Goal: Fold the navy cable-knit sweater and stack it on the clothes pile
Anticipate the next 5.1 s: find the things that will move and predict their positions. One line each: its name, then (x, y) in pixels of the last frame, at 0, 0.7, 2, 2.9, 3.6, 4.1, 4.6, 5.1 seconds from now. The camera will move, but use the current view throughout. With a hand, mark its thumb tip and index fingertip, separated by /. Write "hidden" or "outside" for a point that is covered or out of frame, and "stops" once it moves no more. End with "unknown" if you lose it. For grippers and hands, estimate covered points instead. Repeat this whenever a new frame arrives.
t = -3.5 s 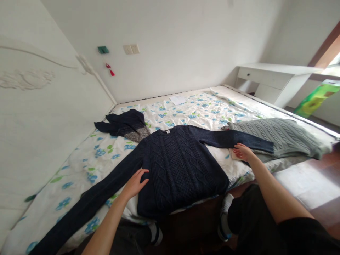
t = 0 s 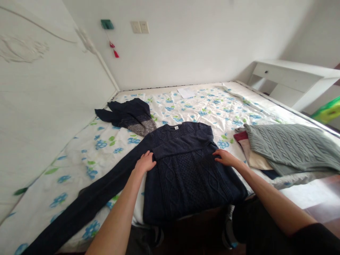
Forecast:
left hand: (154, 161)/(154, 153) (162, 167)/(162, 158) (159, 154)/(156, 150) (156, 155)/(156, 150) (161, 158)/(165, 156) (156, 159)/(160, 158) (166, 161)/(167, 152) (167, 163)/(165, 154)
right hand: (216, 158)/(212, 155) (211, 147)/(213, 145) (216, 145)/(216, 143) unknown

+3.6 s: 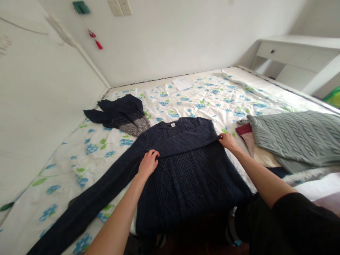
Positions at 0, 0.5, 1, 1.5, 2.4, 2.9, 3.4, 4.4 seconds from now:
navy cable-knit sweater: (184, 169) (185, 168) (184, 168) (187, 167) (185, 168) (183, 171) (185, 176) (183, 168)
left hand: (155, 160)/(160, 157) (150, 161)/(154, 160) (161, 163)/(162, 152) (162, 165)/(160, 154) (73, 239)/(76, 228) outside outside (147, 164)/(148, 155)
right hand: (221, 139)/(219, 137) (221, 141)/(218, 138) (206, 142)/(205, 134) (207, 147)/(211, 138) (208, 166)/(216, 154) stops

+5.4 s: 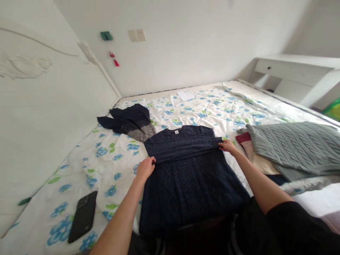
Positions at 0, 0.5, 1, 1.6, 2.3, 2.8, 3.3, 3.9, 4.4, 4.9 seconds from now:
left hand: (152, 165)/(155, 162) (146, 169)/(147, 167) (146, 170)/(146, 169) (146, 170)/(148, 168) (150, 161)/(149, 163) (152, 155)/(149, 154) (146, 155)/(146, 155) (168, 158)/(162, 149) (167, 158)/(154, 150) (159, 150)/(154, 146)
right hand: (216, 143)/(219, 143) (216, 146)/(217, 146) (216, 144)/(217, 146) (213, 142)/(215, 141) (220, 150)/(217, 146) (220, 147)/(218, 145) (223, 148)/(221, 147) (215, 142)/(214, 139) (216, 145)/(216, 143) (212, 139)/(212, 140)

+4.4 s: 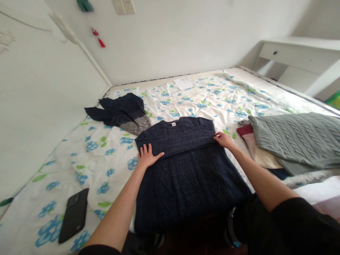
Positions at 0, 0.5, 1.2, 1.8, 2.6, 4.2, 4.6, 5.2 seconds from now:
navy cable-knit sweater: (185, 166) (185, 166) (182, 167) (183, 166) (184, 164) (186, 172) (186, 171) (185, 167)
left hand: (163, 152)/(149, 144) (154, 144)/(149, 140) (152, 146)/(148, 139) (152, 146)/(148, 139) (148, 148)/(144, 143) (153, 206)/(150, 199) (143, 199)/(135, 185) (178, 188)/(178, 174)
right hand: (215, 138)/(215, 136) (211, 131)/(211, 133) (191, 118)/(196, 118) (189, 114)/(191, 112) (201, 133)/(200, 126) (232, 186)/(235, 177) (228, 169)/(232, 163) (219, 156)/(220, 150)

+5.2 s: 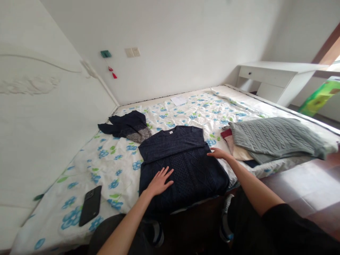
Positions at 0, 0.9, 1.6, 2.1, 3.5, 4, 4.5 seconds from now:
navy cable-knit sweater: (180, 166) (179, 164) (176, 156) (181, 178) hidden (180, 169) (182, 170)
left hand: (173, 181)/(173, 172) (146, 149)/(147, 150) (139, 130)/(136, 128) (133, 192)/(132, 186) unknown
right hand: (206, 156)/(208, 152) (201, 139)/(200, 140) (196, 123)/(199, 119) (221, 160)/(220, 157) unknown

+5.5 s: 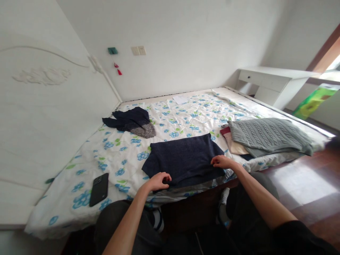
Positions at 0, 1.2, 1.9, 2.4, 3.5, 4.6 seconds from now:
left hand: (167, 186)/(169, 183) (167, 188)/(170, 187) (166, 161)/(167, 160) (155, 148)/(152, 151) unknown
right hand: (214, 165)/(212, 165) (207, 179)/(203, 177) (201, 156)/(200, 157) (206, 138)/(209, 140) unknown

